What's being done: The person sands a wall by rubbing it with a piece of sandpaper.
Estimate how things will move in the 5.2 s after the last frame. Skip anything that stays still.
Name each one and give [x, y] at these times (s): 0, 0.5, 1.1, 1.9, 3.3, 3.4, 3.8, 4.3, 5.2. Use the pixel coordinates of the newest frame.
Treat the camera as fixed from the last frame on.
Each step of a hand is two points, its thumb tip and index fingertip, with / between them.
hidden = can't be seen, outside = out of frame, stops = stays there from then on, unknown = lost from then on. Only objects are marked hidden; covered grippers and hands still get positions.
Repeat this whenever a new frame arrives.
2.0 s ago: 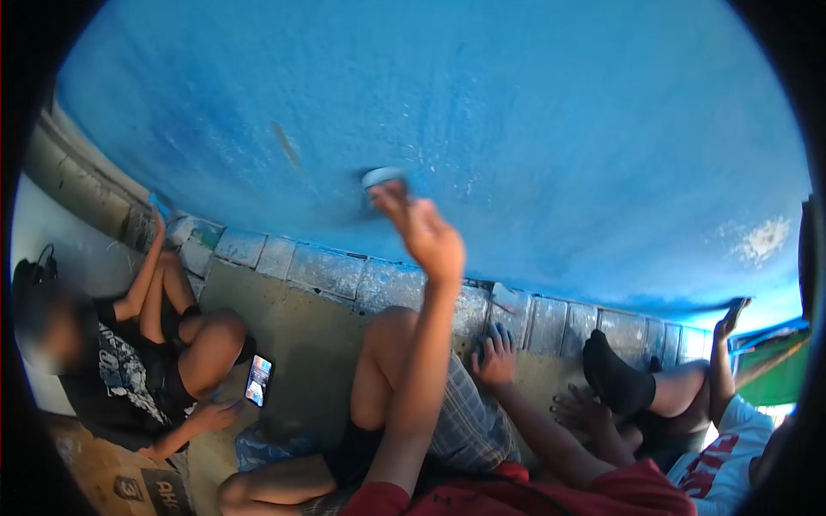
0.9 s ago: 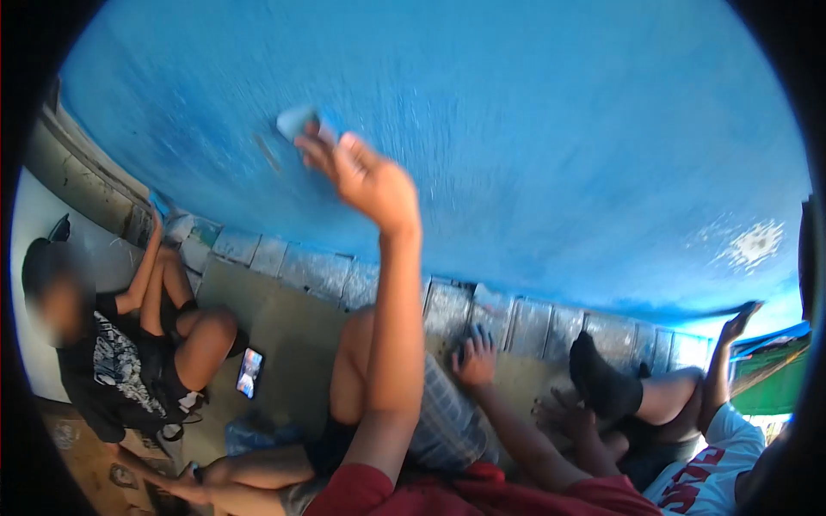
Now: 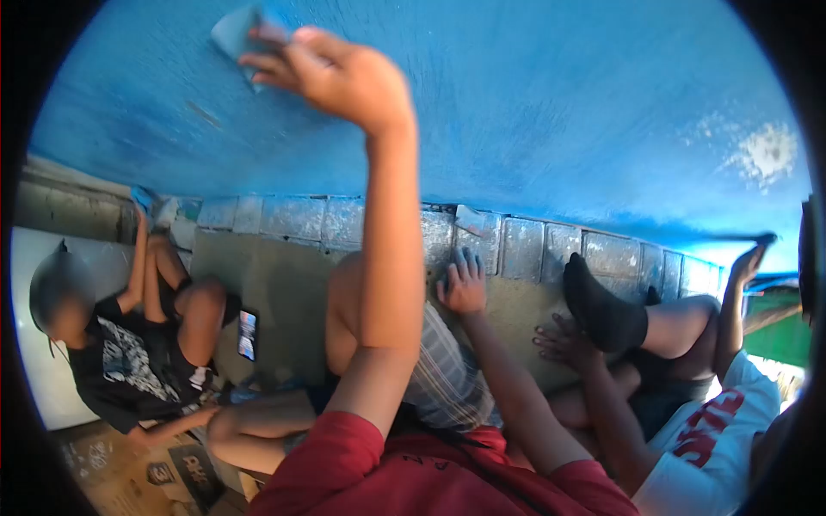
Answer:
blue-stained sandpaper sheet: [250, 35] [334, 8] [217, 102] [321, 78] [186, 97] [234, 57] [194, 109] [544, 75] [247, 127]
left hand: [303, 39]/[300, 21] [399, 29]/outside [244, 100]/[226, 93] [371, 99]/[345, 76] [220, 92]/[215, 85] [280, 69]/[261, 55] [225, 106]/[219, 100] [550, 109]/[561, 63] [273, 129]/[269, 120]

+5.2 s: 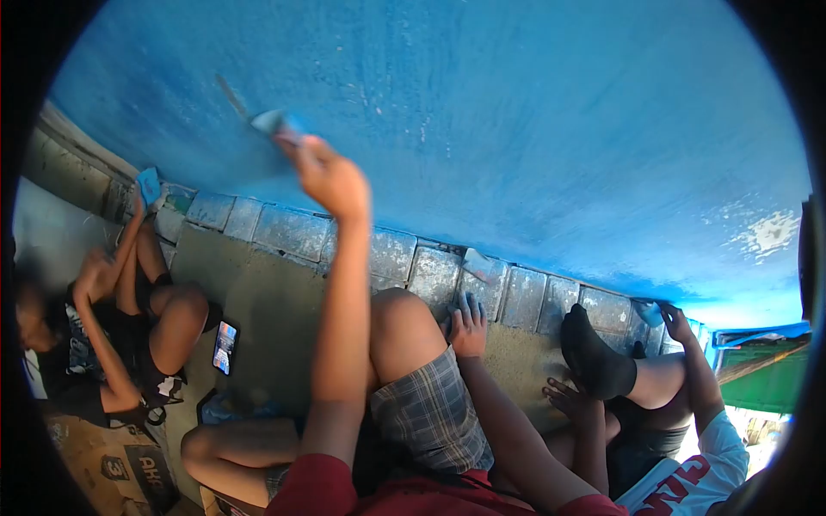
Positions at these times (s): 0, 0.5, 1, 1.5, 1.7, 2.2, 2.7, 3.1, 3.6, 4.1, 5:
blue-stained sandpaper sheet: [279, 125] [285, 109] [309, 129] [350, 90] [450, 16] [256, 7] [259, 102] [425, 38] [238, 89] [603, 120] [301, 42]
left hand: [310, 135]/[304, 123] [325, 114]/[308, 95] [344, 148]/[344, 135] [391, 119]/[392, 101] [498, 79]/[496, 38] [306, 29]/[305, 20] [286, 124]/[274, 99] [487, 81]/[484, 73] [282, 103]/[287, 89] [611, 164]/[637, 131] [370, 81]/[347, 44]

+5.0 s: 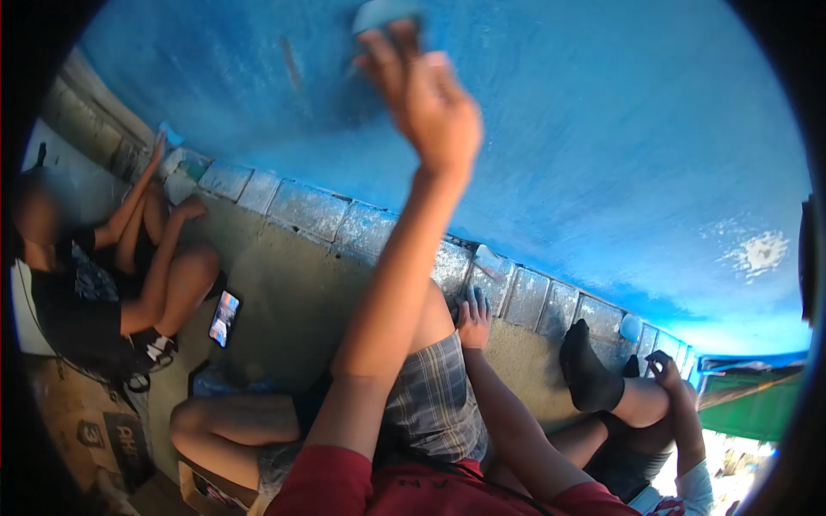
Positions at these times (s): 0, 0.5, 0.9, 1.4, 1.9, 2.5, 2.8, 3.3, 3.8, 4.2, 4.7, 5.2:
blue-stained sandpaper sheet: [387, 21] [412, 5] [370, 54] [387, 80] [441, 45] outside [523, 129] [349, 3] [344, 33] [467, 110] [395, 74] [620, 97]
left hand: [442, 68]/[428, 33] [462, 49]/[444, 8] [398, 86]/[384, 55] [426, 111]/[429, 92] [494, 95]/[472, 57] [379, 13]/[374, 7] [549, 170]/[551, 164] [388, 22]/[360, 9] [382, 59]/[382, 44] [486, 149]/[494, 145] [425, 101]/[407, 77] [635, 141]/[649, 113]

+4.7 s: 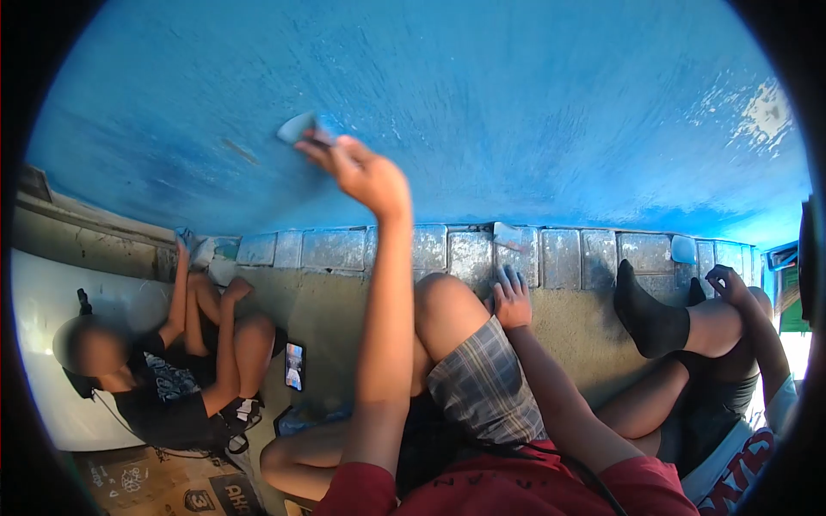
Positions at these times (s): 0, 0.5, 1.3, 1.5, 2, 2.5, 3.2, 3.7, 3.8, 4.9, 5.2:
blue-stained sandpaper sheet: [307, 129] [494, 28] [330, 361] [336, 363] [427, 289] [545, 261] [638, 174] outside outside [462, 94] [463, 26]
left hand: [340, 138]/[322, 123] [539, 62]/[531, 24] [301, 368]/[321, 345] [308, 371]/[324, 351] [317, 244]/[327, 234] unknown
right hand: [488, 300]/[496, 286] [495, 295]/[495, 279] [399, 315]/[388, 315] [363, 350]/[355, 350] [456, 296]/[434, 285] [577, 271]/[557, 262] [648, 214]/[646, 206] [439, 50]/[442, 5] [425, 50]/outside [441, 120]/[422, 95] [414, 72]/[403, 36]

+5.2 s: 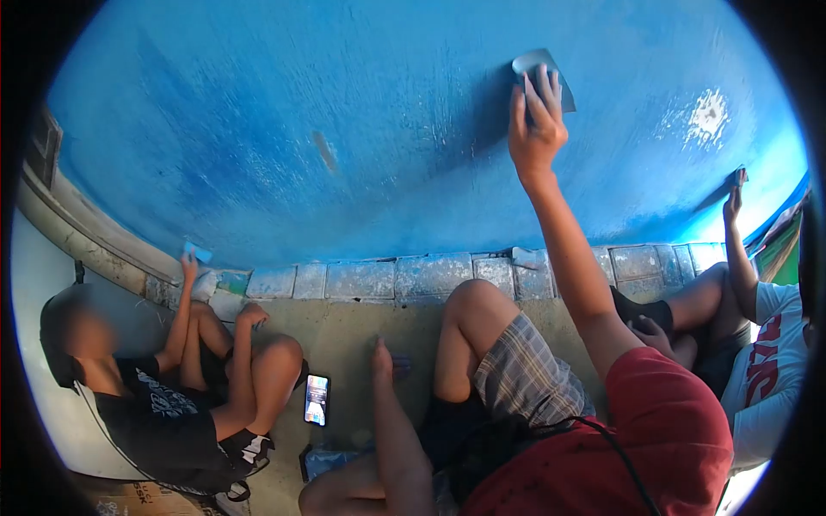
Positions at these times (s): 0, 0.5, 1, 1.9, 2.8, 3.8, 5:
blue-stained sandpaper sheet: [542, 80] [464, 100] [414, 120] [341, 158] [604, 52] [606, 106] [457, 108]
right hand: [505, 104]/[511, 80] [450, 133]/[442, 108] [401, 61]/[402, 49] [356, 162]/[348, 156] [567, 84]/[563, 72] [576, 133]/[577, 120] [464, 133]/[450, 115]

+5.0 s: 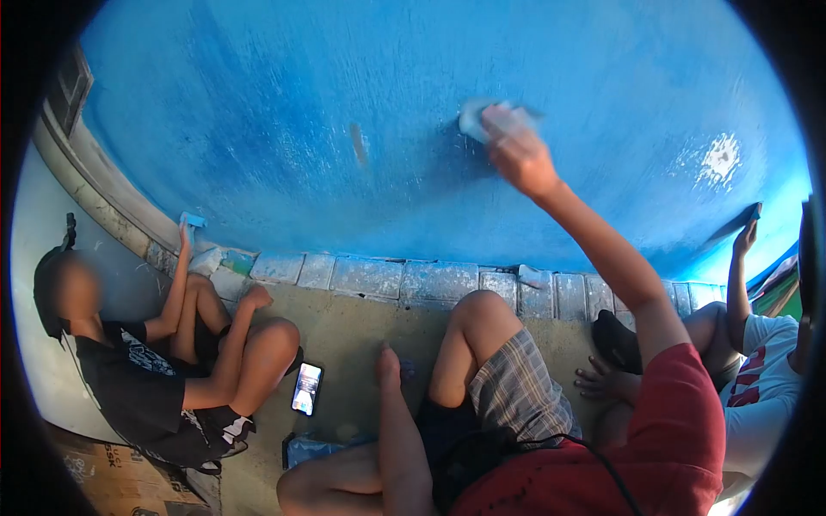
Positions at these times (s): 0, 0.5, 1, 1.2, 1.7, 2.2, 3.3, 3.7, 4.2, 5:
blue-stained sandpaper sheet: [493, 121] [541, 82] [459, 118] [414, 99] [367, 93] [529, 108] [599, 150] [619, 148] [614, 84] [497, 117]
left hand: [381, 344]/[394, 354] [382, 343]/[397, 356] [382, 340]/[402, 356] [385, 347]/[397, 356] [380, 340]/[399, 357] [382, 340]/[399, 357] [397, 336]/[405, 362] [404, 339]/[398, 354] [404, 338]/[405, 357] [396, 339]/[403, 355]
right hand: [495, 145]/[486, 126] [519, 116]/[512, 93] [471, 135]/[457, 121] [422, 119]/[407, 103] [376, 116]/[361, 94] [530, 126]/[524, 102] [592, 166]/[592, 154] [586, 168]/[596, 154] [592, 108]/[600, 91] [511, 140]/[497, 131]

